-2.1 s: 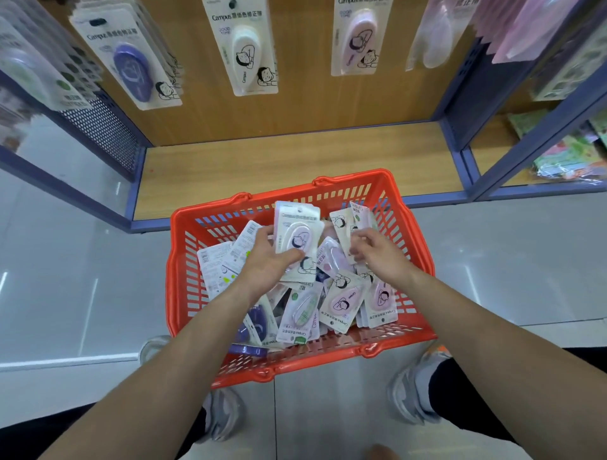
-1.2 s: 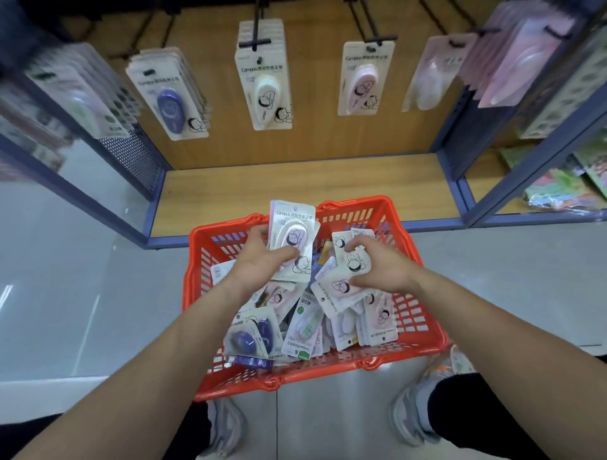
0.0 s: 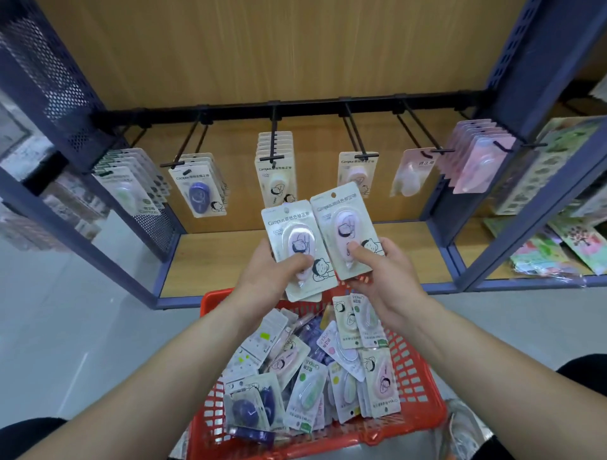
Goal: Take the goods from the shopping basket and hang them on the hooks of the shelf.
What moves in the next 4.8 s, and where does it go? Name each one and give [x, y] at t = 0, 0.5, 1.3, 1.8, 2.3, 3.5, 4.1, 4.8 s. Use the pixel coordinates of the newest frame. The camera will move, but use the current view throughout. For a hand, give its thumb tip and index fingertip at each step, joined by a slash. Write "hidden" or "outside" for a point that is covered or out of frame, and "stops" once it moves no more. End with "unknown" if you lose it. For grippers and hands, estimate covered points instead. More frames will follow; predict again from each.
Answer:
pink cartoon Campus correction tape pack: [345, 229] [360, 187] [352, 169] [352, 169] [352, 169] hidden hidden hidden
pink cartoon Campus correction tape pack: [299, 249] [288, 216] [291, 214] [305, 209] [326, 201] [349, 154] [349, 154] hidden
pink cartoon Campus correction tape pack: hidden hidden hidden [291, 259] [289, 231] [303, 222] [357, 197] [364, 190]
left hand: [314, 259]/[304, 241] [301, 241]/[289, 221] [303, 243]/[291, 222] [314, 235]/[299, 220] [300, 232]/[289, 217] [314, 226]/[290, 210] [305, 221]/[297, 214] [305, 221]/[297, 212]
right hand: [347, 246]/[350, 241] [364, 206]/[370, 200] [348, 202]/[357, 200] [319, 233]/[325, 233] [330, 221]/[338, 220] [327, 201]/[326, 216] [364, 186]/[362, 187] [374, 178]/[376, 175]

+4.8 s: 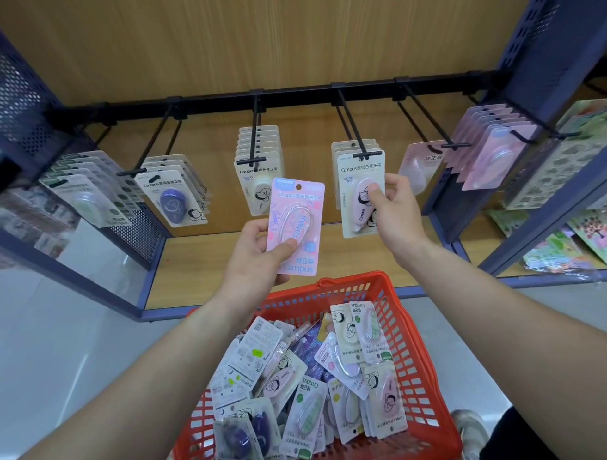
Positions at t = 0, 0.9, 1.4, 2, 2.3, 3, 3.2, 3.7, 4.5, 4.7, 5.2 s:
pink cartoon Campus correction tape pack: [362, 194] [353, 186] stops
shiny pink and blue correction tape pack: [295, 227] [306, 234] [423, 223] [498, 173] [496, 182] [483, 168] [492, 169] stops
green checked Campus correction tape pack: [370, 331] [370, 331] [370, 331] [370, 331] [370, 331] [370, 331] [370, 331] [370, 331] [360, 327] [348, 330] [325, 343]
white cartoon Campus correction tape pack: [345, 332] [345, 332] [345, 332] [345, 332] [345, 332] [345, 332] [345, 332] [345, 332] [343, 331] [340, 348] [321, 358]
left hand: [294, 237]/[284, 226] [309, 256]/[296, 240] [434, 239]/[423, 223] [505, 185]/[502, 169] [508, 193]/[504, 179] [499, 173]/[486, 166] [492, 186]/[461, 176] [344, 335]/[332, 314] [349, 332]/[337, 320] [355, 328]/[339, 321] [330, 341]/[312, 321]
right hand: [374, 181]/[376, 176] [379, 215]/[391, 205] [501, 232]/[506, 222] [549, 238]/[551, 229] [552, 234]/[553, 226] [544, 239]/[547, 234] [531, 242]/[532, 233] [444, 315]/[446, 303] [365, 360]/[374, 327] [362, 354]/[360, 328] [330, 348]/[333, 331]

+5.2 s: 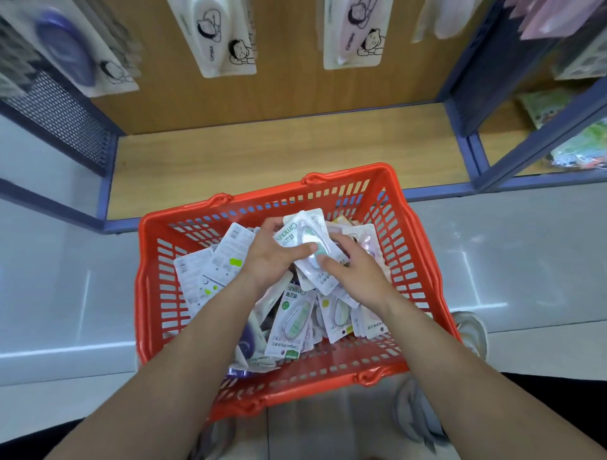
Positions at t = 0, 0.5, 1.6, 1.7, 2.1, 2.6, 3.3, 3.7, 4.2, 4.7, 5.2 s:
green checked Campus correction tape pack: [311, 249] [304, 265] [261, 260] [259, 262] [242, 240] [190, 309] [178, 174] [238, 157] [298, 146] [389, 146] [205, 29]
white cartoon Campus correction tape pack: [306, 266] [297, 289] [277, 240] [275, 241] hidden hidden [221, 100] hidden hidden hidden hidden
pink checked Campus correction tape pack: [344, 293] [344, 293] [327, 278] [325, 275] [315, 236] [343, 373] [353, 214] [358, 195] [442, 176] [596, 122] outside
left hand: [317, 247]/[295, 225] [302, 277]/[282, 242] [267, 266]/[259, 250] [267, 266]/[258, 250] [249, 247]/[243, 225] [220, 314]/[212, 259] [207, 193]/[187, 145] [272, 169]/[243, 121] [332, 152]/[297, 109] [410, 159]/[373, 105] [266, 30]/outside
right hand: [317, 255]/[321, 236] [308, 275]/[319, 239] [319, 285]/[333, 258] [319, 281]/[336, 259] [316, 214]/[305, 204] [312, 299]/[321, 264] [371, 171]/[351, 99] [364, 110]/[360, 106] [393, 176]/[423, 43] [590, 72]/[552, 84] [423, 74]/outside

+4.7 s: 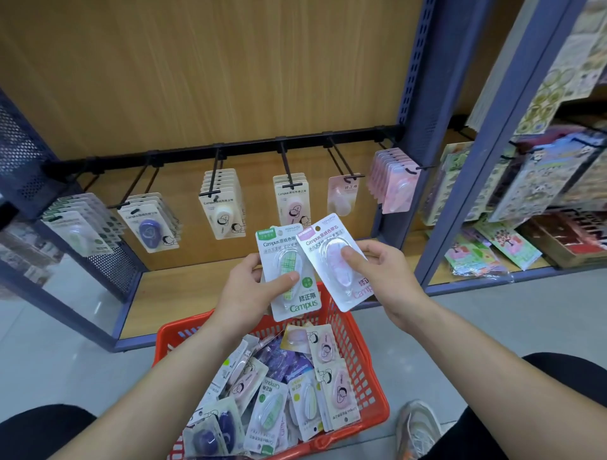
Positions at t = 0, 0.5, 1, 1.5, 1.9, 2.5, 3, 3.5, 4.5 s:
green checked Campus correction tape pack: [288, 271] [236, 249] [12, 193] outside outside outside [32, 151] [212, 238] [138, 187]
white cartoon Campus correction tape pack: hidden hidden [14, 151] outside outside outside outside [167, 251] [88, 216]
pink checked Campus correction tape pack: [338, 262] [284, 241] [105, 172] outside outside outside stops
left hand: [296, 275]/[285, 257] [244, 248]/[232, 233] outside outside outside outside outside [173, 258]/[163, 242] [84, 224]/[80, 206]
right hand: [342, 247]/[339, 249] [286, 253]/[283, 231] [88, 183]/[105, 171] outside outside outside [6, 151]/[22, 152] [205, 239]/[213, 239] [126, 187]/[140, 186]

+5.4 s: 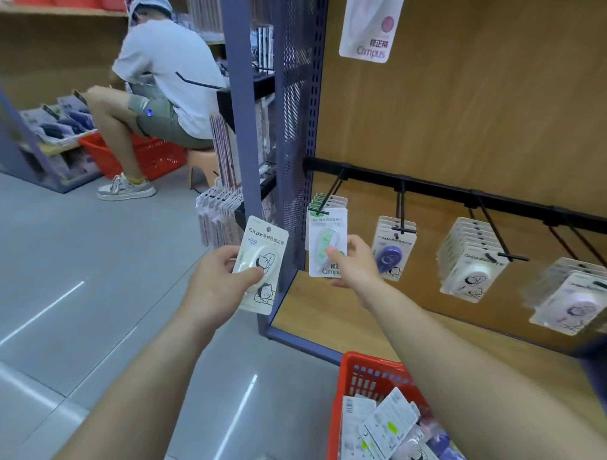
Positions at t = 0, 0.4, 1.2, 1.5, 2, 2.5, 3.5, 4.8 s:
green checked Campus correction tape pack: [327, 243] [326, 241] [314, 231] stops
white cartoon Campus correction tape pack: [259, 265] [266, 263] [325, 271] [419, 287] [474, 289] [461, 273] stops
white cartoon Campus correction tape pack: [391, 421] [391, 421] [391, 421] [391, 421] [391, 421] [391, 421] [397, 419] outside
left hand: [257, 272]/[259, 258] [266, 270]/[266, 256] [326, 282]/[320, 266] [408, 309]/[398, 281] [441, 323]/[431, 295] [453, 349]/[445, 329] [393, 438]/[381, 399] outside/[420, 449]
right hand: [331, 246]/[335, 241] [331, 244]/[335, 244] [347, 264]/[340, 269] [429, 294]/[434, 283] [490, 295]/[490, 279] [482, 318]/[488, 318] [419, 454]/[429, 450] [485, 457]/[498, 446]

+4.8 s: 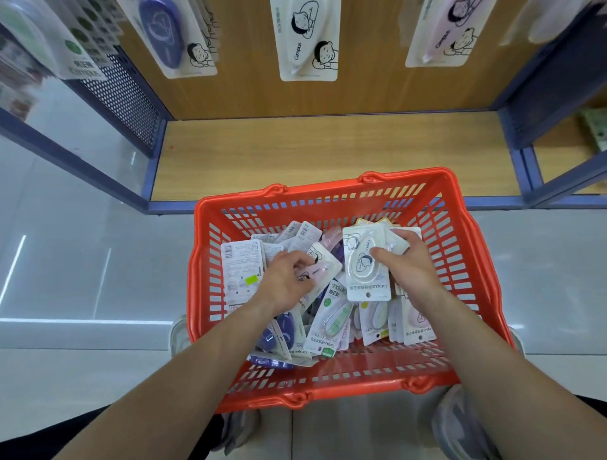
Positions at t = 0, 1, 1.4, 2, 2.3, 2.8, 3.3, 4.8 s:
white cartoon Campus correction tape pack: [366, 263] [355, 236] [389, 299] [360, 221] [366, 215] [356, 175] [362, 225] [336, 29]
pink cartoon Campus correction tape pack: [316, 272] [332, 299] [314, 385] [315, 292] [321, 280] [289, 169] [313, 177] [174, 121]
white-backed correction tape pack: [396, 243] [398, 216] [409, 229] [431, 255] [432, 244] [394, 225] [372, 281] [220, 67]
left hand: [312, 281]/[313, 263] [381, 266]/[339, 212] [399, 362]/[383, 236] [369, 242]/[335, 192] [385, 234]/[332, 175] [323, 186]/[271, 136] [337, 212]/[312, 132] [182, 120]/[159, 67]
right hand: [371, 248]/[387, 233] [374, 213]/[379, 199] [414, 311]/[380, 231] [370, 222]/[369, 172] [372, 202]/[371, 161] [369, 167]/[407, 128] [369, 247]/[366, 112] outside/[357, 6]

